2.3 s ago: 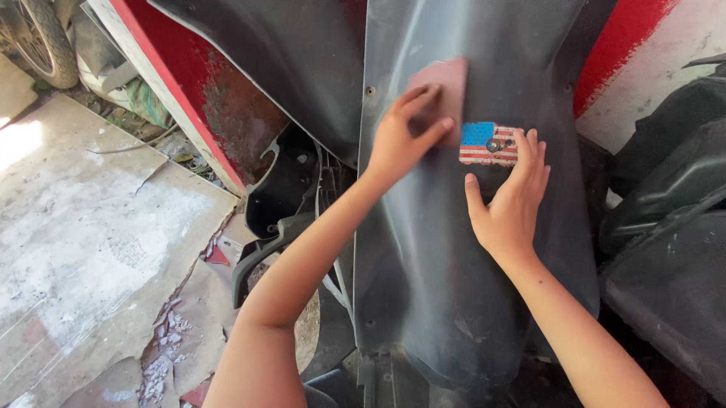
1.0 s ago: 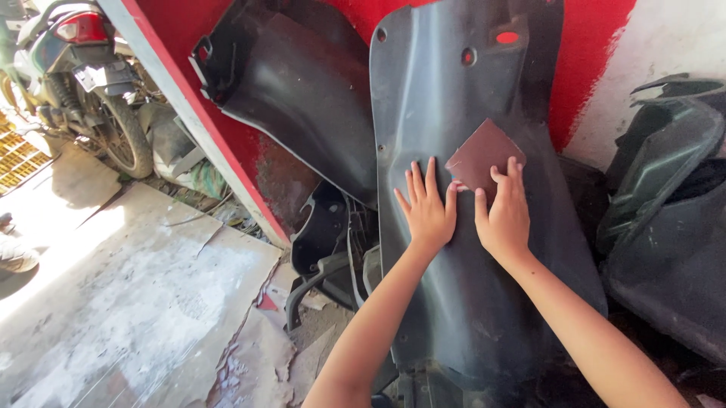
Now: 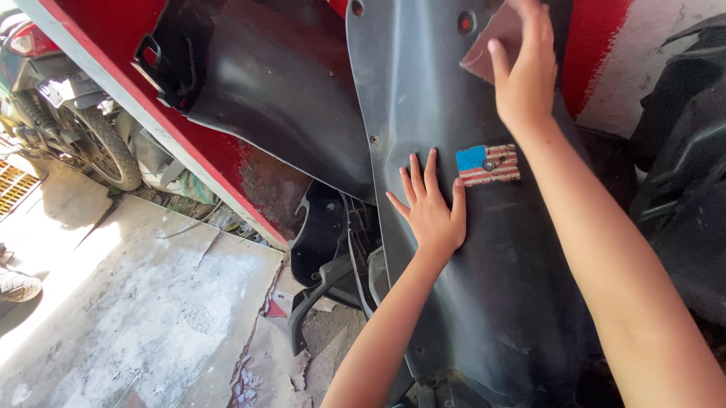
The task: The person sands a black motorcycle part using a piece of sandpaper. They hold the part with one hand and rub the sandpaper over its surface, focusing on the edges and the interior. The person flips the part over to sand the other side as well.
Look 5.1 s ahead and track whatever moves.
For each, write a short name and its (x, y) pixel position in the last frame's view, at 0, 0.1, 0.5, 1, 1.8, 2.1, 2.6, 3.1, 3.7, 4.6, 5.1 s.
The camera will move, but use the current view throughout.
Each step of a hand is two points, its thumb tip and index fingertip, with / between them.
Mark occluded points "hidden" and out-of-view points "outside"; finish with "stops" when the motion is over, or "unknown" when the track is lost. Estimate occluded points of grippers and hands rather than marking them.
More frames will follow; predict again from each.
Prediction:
reddish-brown sandpaper sheet: (495, 48) (501, 42) (503, 39) (498, 32) (419, 36) (401, 46) (392, 51) (415, 34) (416, 74) (411, 58) (424, 73)
left hand: (460, 181)/(430, 151) (460, 181)/(429, 151) (458, 182)/(428, 154) (458, 182)/(429, 153) (457, 179)/(429, 150) (456, 179)/(427, 150) (434, 181)/(407, 162) (429, 181)/(404, 163) (426, 181)/(401, 163) (417, 186)/(388, 174) (414, 184)/(386, 170)
right hand: (494, 46)/(514, 11) (495, 40)/(541, 1) (506, 22)/(518, 4) (500, 19)/outside (412, 63)/(403, 36) (412, 56)/(404, 42) (397, 92)/(375, 62) (418, 54)/(431, 21) (412, 111)/(405, 61) (406, 106)/(399, 70) (420, 102)/(416, 65)

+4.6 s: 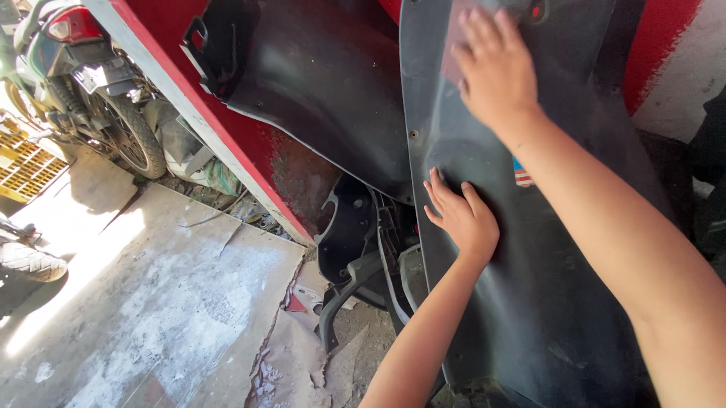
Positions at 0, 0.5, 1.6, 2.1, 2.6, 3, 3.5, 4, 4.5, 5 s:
reddish-brown sandpaper sheet: (471, 45) (487, 63) (579, 114) (578, 89) (617, 97) (604, 83) (595, 84) (585, 141) (576, 133) (570, 127)
black motorcycle panel with flag sticker: (531, 195) (530, 193) (519, 191) (504, 199) (497, 201) (496, 202) (494, 202) (494, 203) (486, 202) (484, 200)
left hand: (467, 185)/(435, 170) (464, 183)/(433, 166) (456, 180)/(432, 165) (445, 184)/(427, 168) (440, 184)/(421, 167) (439, 185)/(422, 168) (439, 186)/(421, 169) (437, 185)/(419, 168) stops
right hand: (460, 98)/(456, 59) (479, 94)/(478, 54) (573, 129)/(586, 101) (571, 106)/(593, 81) (610, 102)/(636, 88) (562, 109)/(615, 68) (581, 113)/(607, 84) (579, 195)/(584, 138) (560, 157)/(590, 128) (569, 142)/(572, 119)

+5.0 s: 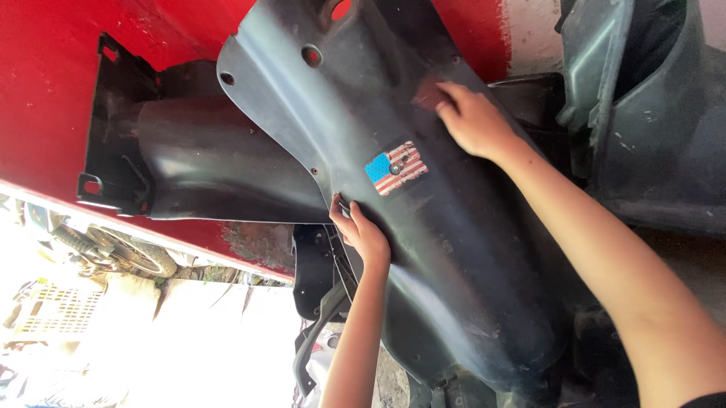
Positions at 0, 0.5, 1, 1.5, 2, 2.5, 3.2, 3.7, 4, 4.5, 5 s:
reddish-brown sandpaper sheet: (433, 94) (420, 72) (404, 74) (410, 88) (452, 104) (435, 137) (401, 115) (369, 138) (361, 132) (363, 113) (386, 142)
left hand: (352, 205)/(337, 196) (349, 205)/(334, 196) (347, 207)/(333, 198) (345, 206)/(331, 197) (346, 205)/(331, 197) (347, 203)/(332, 195) (349, 204)/(334, 196) (350, 204)/(333, 196) (350, 202)/(334, 196) (350, 202)/(333, 196) (326, 203)/(301, 210)
right hand: (436, 109)/(435, 83) (415, 78)/(426, 68) (410, 83)/(416, 75) (416, 97)/(422, 81) (455, 120)/(457, 99) (437, 159)/(448, 123) (401, 135)/(412, 97) (371, 173)/(367, 128) (362, 175)/(357, 134) (362, 148)/(359, 102) (388, 182)/(382, 131)

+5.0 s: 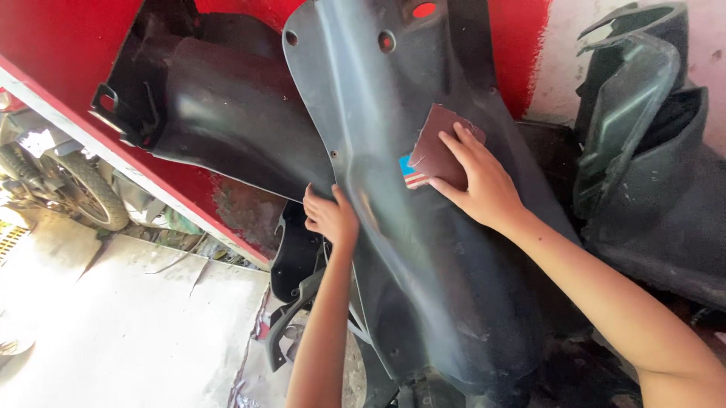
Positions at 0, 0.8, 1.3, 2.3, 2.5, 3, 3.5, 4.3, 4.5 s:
reddish-brown sandpaper sheet: (445, 145) (524, 146) (517, 179) (706, 258) (703, 281) hidden hidden outside outside
black motorcycle panel with flag sticker: (431, 190) (446, 193) (431, 236) (567, 302) (564, 306) (556, 332) (578, 338) outside outside
left hand: (336, 187)/(307, 185) (348, 190)/(347, 190) (333, 196)/(332, 194) (436, 222)/(431, 214) (446, 223)/(439, 217) (457, 246)/(445, 229) (516, 311)/(507, 244) (527, 318)/(533, 301) (529, 314)/(533, 298)
right hand: (432, 183)/(444, 134) (520, 158)/(533, 133) (514, 202)/(527, 160) (699, 281)/(712, 236) (694, 299)/(707, 256) (671, 328)/(673, 301) outside/(722, 295) outside outside

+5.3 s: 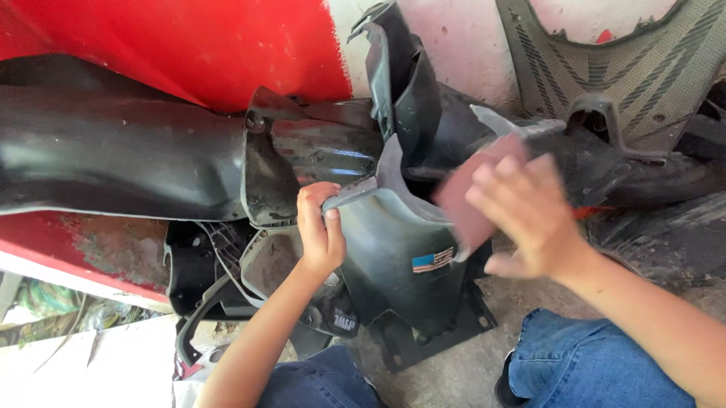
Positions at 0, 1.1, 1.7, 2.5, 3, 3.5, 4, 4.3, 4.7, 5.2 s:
reddish-brown sandpaper sheet: (481, 193) (513, 143) (505, 136) (493, 161) (516, 143) (537, 132) (495, 152) (504, 154) (479, 184) (477, 184)
black motorcycle panel with flag sticker: (420, 255) (422, 253) (417, 252) (423, 255) (436, 251) (436, 251) (434, 253) (434, 251) (431, 252) (427, 255)
right hand: (491, 244)/(487, 177) (515, 161)/(534, 124) (502, 160)/(513, 120) (500, 182)/(504, 138) (539, 150)/(544, 109) (548, 147)/(545, 116) (518, 151)/(513, 116) (519, 165)/(516, 126) (487, 211)/(486, 163) (471, 234)/(477, 176)

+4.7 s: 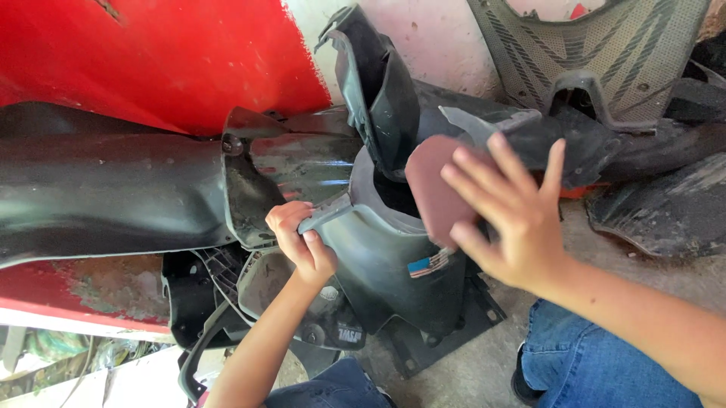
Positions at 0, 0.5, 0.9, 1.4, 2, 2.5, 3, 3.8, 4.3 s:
reddish-brown sandpaper sheet: (448, 188) (450, 187) (446, 193) (432, 206) (442, 214) (363, 190) (360, 200) (330, 220) (391, 221)
black motorcycle panel with flag sticker: (413, 258) (409, 262) (404, 264) (398, 270) (393, 274) (394, 269) (383, 279) (382, 313) (386, 282)
left hand: (313, 227)/(308, 213) (317, 227)/(314, 215) (316, 227)/(315, 215) (319, 228)/(316, 215) (319, 226)/(318, 214) (318, 225)/(316, 212) (318, 227)/(317, 212) (284, 255)/(305, 207) (296, 233)/(316, 217)
right hand: (459, 214)/(453, 166) (449, 237)/(448, 179) (462, 222)/(446, 193) (438, 248)/(422, 226) (462, 239)/(436, 206) (419, 165)/(373, 149) (377, 250)/(363, 201) (351, 285)/(327, 246) (413, 259)/(400, 223)

